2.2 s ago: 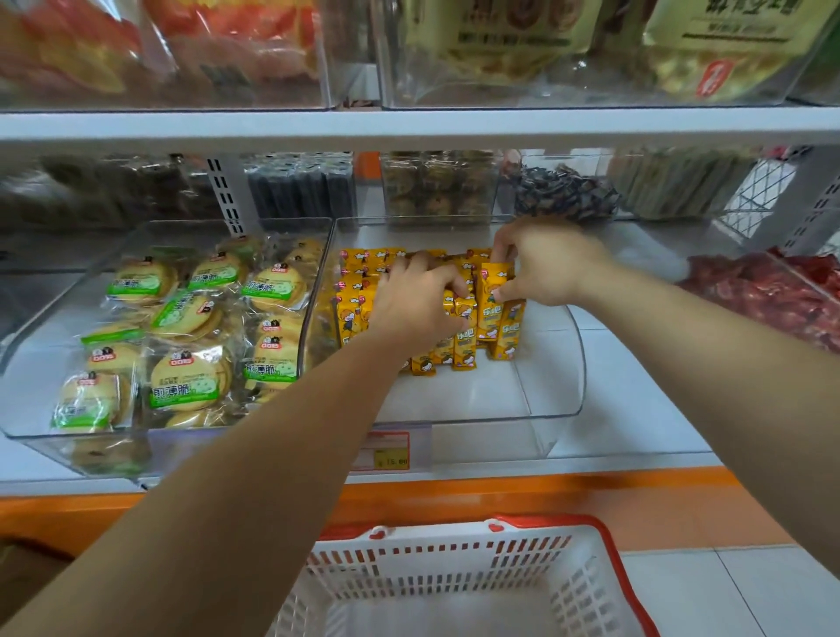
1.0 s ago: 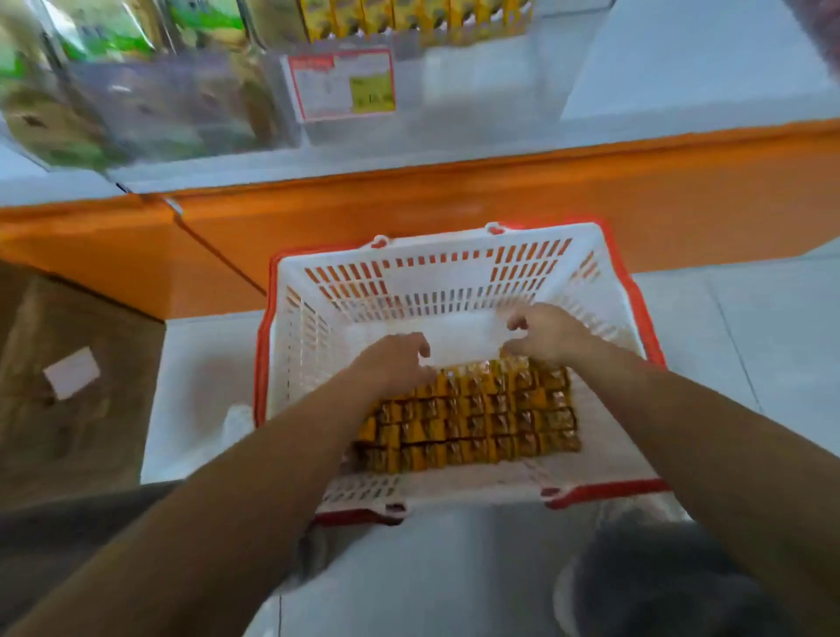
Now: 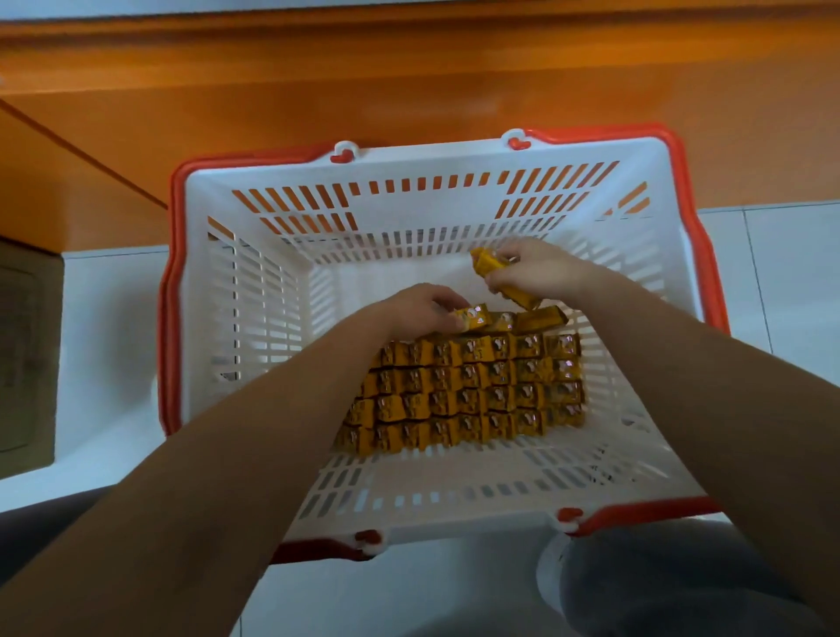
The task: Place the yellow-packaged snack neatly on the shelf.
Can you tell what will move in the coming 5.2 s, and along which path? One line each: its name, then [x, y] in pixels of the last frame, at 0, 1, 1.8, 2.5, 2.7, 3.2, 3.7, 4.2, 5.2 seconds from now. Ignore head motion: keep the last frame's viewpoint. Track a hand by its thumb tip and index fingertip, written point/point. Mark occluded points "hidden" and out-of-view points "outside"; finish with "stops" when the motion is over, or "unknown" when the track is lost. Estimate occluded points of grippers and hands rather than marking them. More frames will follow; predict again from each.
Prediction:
yellow snack pack: [505, 278] [512, 261] hidden hidden hidden hidden outside hidden hidden
bunch of yellow snack packs: [470, 318] [411, 275] hidden hidden hidden hidden hidden hidden hidden
left hand: [465, 324]/[469, 308] [450, 252]/[433, 264] unknown
right hand: [484, 281]/[485, 274] [505, 224]/[476, 249] unknown

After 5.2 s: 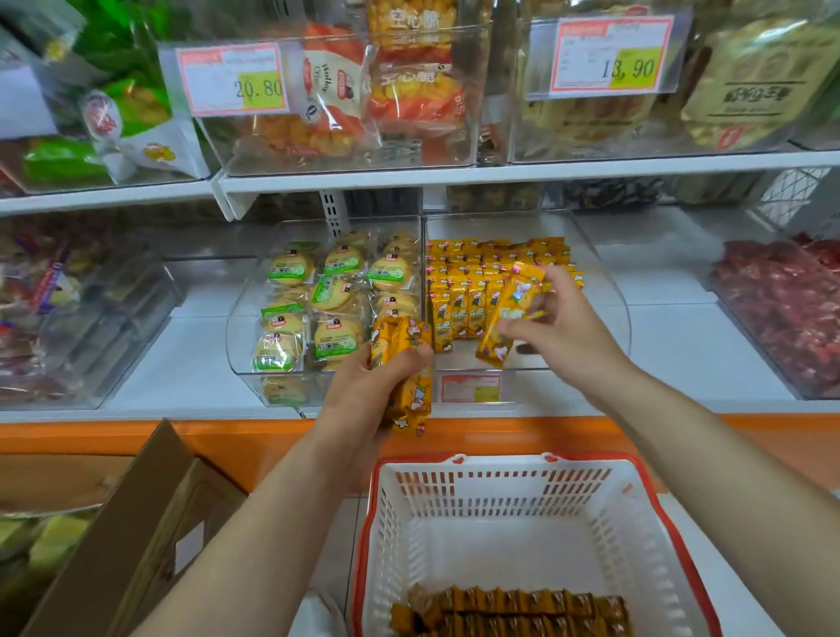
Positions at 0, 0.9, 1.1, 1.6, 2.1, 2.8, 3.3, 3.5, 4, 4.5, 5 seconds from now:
bunch of yellow snack packs: [403, 368] [390, 359] [422, 372] [437, 378] [430, 382] [418, 372] [498, 388] [504, 382] [508, 338] [500, 321] [502, 327]
yellow snack pack: [511, 313] [464, 321] stops
yellow snack pack: hidden hidden hidden [524, 379] [512, 337] [481, 322] stops
left hand: [432, 350]/[422, 342] [414, 340]/[400, 332] [454, 353]/[438, 341] [474, 356]/[459, 346] [474, 372]/[456, 368] [443, 372]/[413, 333] [520, 401]/[501, 355] [516, 392]/[490, 343] [477, 340]/[457, 311] [438, 367]/[417, 344] [434, 350]/[412, 322]
right hand: [491, 325]/[519, 274] [472, 319]/[485, 297] [480, 367]/[477, 331] [524, 374]/[509, 351] [518, 333]/[535, 296] [482, 316]/[493, 295] [514, 361]/[508, 329] [523, 395]/[524, 376] [504, 331]/[497, 284] [494, 326]/[507, 305] [516, 323]/[528, 311]

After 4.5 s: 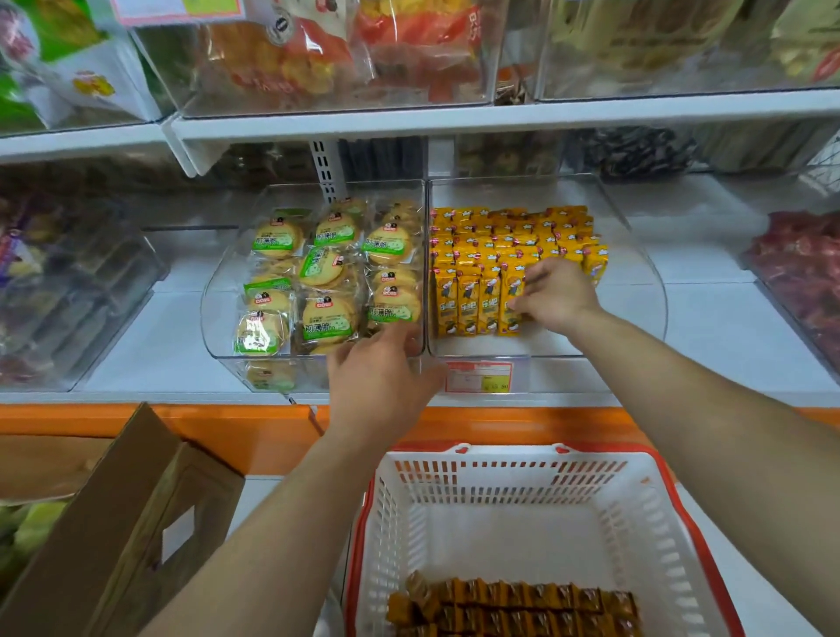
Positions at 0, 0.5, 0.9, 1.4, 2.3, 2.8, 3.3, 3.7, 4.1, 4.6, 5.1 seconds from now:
bunch of yellow snack packs: hidden hidden hidden [469, 589] [471, 582] [472, 566] [488, 565] [490, 565] [489, 554] [497, 556] [574, 517]
yellow snack pack: hidden hidden hidden hidden hidden hidden hidden [515, 593] [521, 571] [549, 555] [673, 516]
left hand: [441, 353]/[418, 326] [437, 335]/[412, 302] [501, 561]/[490, 530] [469, 605]/[445, 559] [474, 603]/[464, 566] [474, 578]/[464, 567] [489, 584]/[486, 567] [492, 582]/[487, 557] [492, 564]/[484, 547] [523, 556]/[491, 528] [616, 489]/[589, 475]
right hand: [505, 306]/[520, 282] [532, 303]/[546, 290] [562, 551]/[564, 532] [483, 603]/[483, 564] [483, 589]/[481, 565] [488, 577]/[480, 540] [500, 590]/[493, 540] [517, 612]/[506, 548] [512, 557]/[506, 526] [529, 501]/[528, 502] [614, 487]/[620, 444]

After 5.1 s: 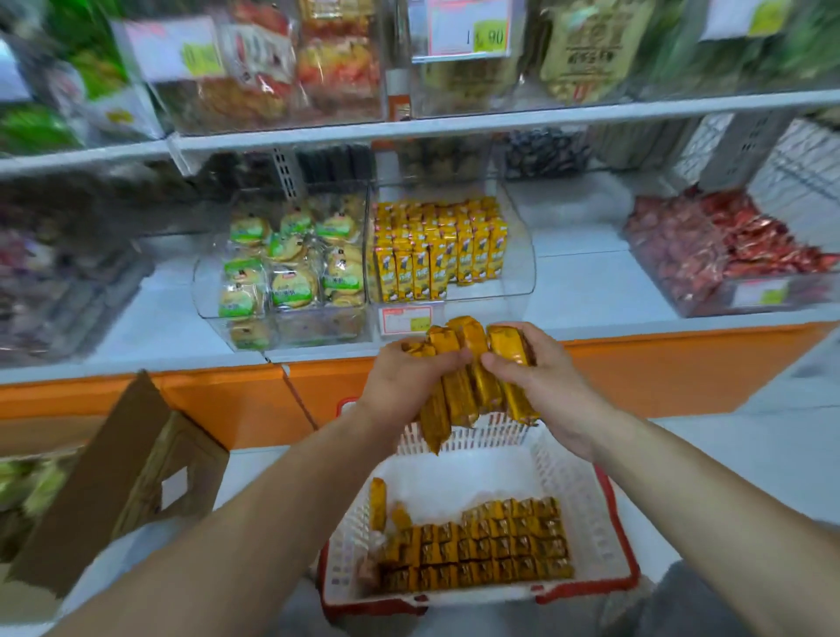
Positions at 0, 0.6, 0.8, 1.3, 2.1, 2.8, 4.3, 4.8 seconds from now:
bunch of yellow snack packs: [453, 378] [452, 367] [447, 361] [426, 346] [377, 301] [361, 295] [387, 308] [376, 301]
yellow snack pack: [513, 372] [502, 362] [505, 355] [482, 372] [498, 285] [457, 267] stops
left hand: [475, 355]/[464, 355] [455, 349]/[471, 341] [453, 335]/[455, 328] [458, 329]/[431, 306] [409, 288]/[382, 262] [386, 281]/[358, 253] [421, 294]/[398, 267] [397, 285]/[393, 277]
right hand: [477, 358]/[483, 334] [458, 372]/[476, 338] [468, 358]/[471, 335] [452, 364]/[449, 338] [490, 258]/[482, 255] [456, 272]/[456, 246] [463, 263]/[465, 240] [474, 255]/[467, 245]

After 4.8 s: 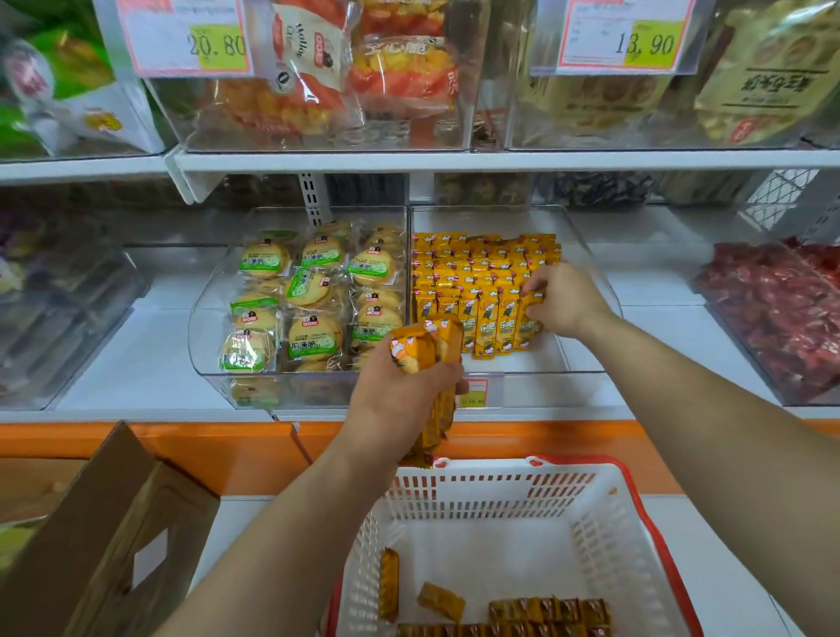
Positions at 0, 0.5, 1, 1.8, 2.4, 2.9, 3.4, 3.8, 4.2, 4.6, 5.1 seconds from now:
bunch of yellow snack packs: [428, 381] [437, 387] [490, 440] [459, 420] [448, 384] [460, 376] [520, 408] [503, 398] [533, 388] [558, 303] [547, 300]
yellow snack pack: hidden hidden [562, 445] [543, 457] [568, 308] [558, 320] [587, 334] stops
left hand: [458, 363]/[452, 349] [473, 373]/[455, 353] [552, 436]/[544, 382] [523, 396]/[501, 371] [474, 369]/[463, 336] [482, 354]/[456, 326] [534, 430]/[548, 386] [520, 389]/[507, 362] [544, 384]/[530, 346] [427, 353]/[383, 312] [434, 370]/[398, 341]
right hand: [534, 308]/[525, 294] [535, 337]/[542, 312] [541, 394]/[535, 357] [512, 429]/[515, 382] [568, 313]/[584, 283] [574, 300]/[570, 282] [551, 374]/[538, 331] [542, 455]/[534, 449] [550, 372]/[540, 327] [573, 296]/[571, 277] [556, 292]/[550, 268]

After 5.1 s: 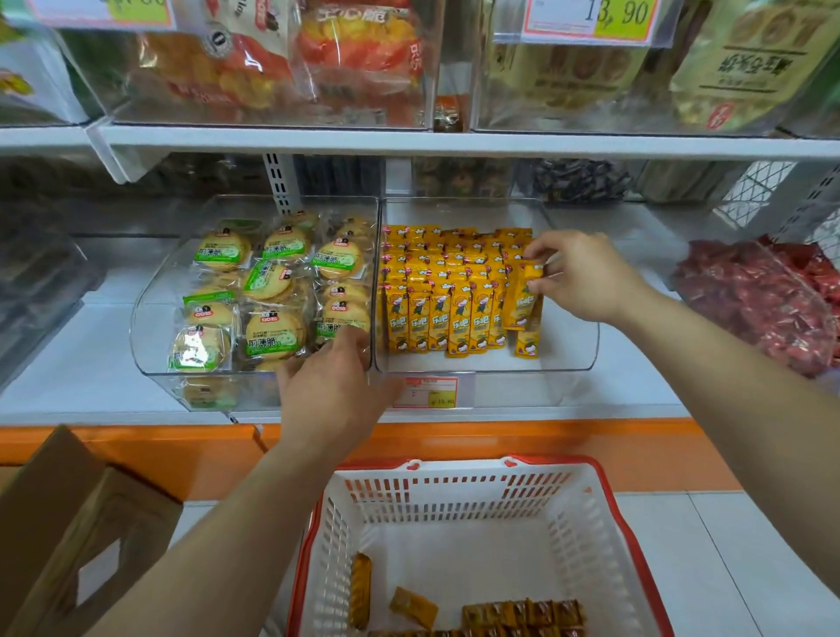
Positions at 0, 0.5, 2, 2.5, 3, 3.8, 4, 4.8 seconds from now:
bunch of yellow snack packs: [521, 296] [523, 317] hidden hidden [523, 314] hidden hidden hidden
yellow snack pack: [360, 590] [360, 590] [360, 590] [360, 590] [360, 590] [360, 561] [411, 576] [431, 579]
yellow snack pack: [413, 607] [413, 607] [413, 607] [413, 607] [413, 607] [427, 619] [428, 609] [454, 571]
yellow snack pack: hidden hidden hidden hidden [489, 632] [477, 590] [478, 610] [477, 589]
left hand: [401, 369]/[364, 338] [403, 351]/[360, 316] [558, 335]/[541, 250] [559, 294]/[551, 247] [463, 555]/[449, 526] [426, 591]/[382, 550] [434, 590]/[395, 556] [452, 582]/[434, 587]
right hand: [530, 287]/[525, 263] [528, 299]/[524, 278] [564, 352]/[588, 281] [571, 340]/[597, 298] [530, 545]/[535, 535] [473, 590]/[479, 576] [477, 614]/[496, 614] [481, 587]/[482, 572]

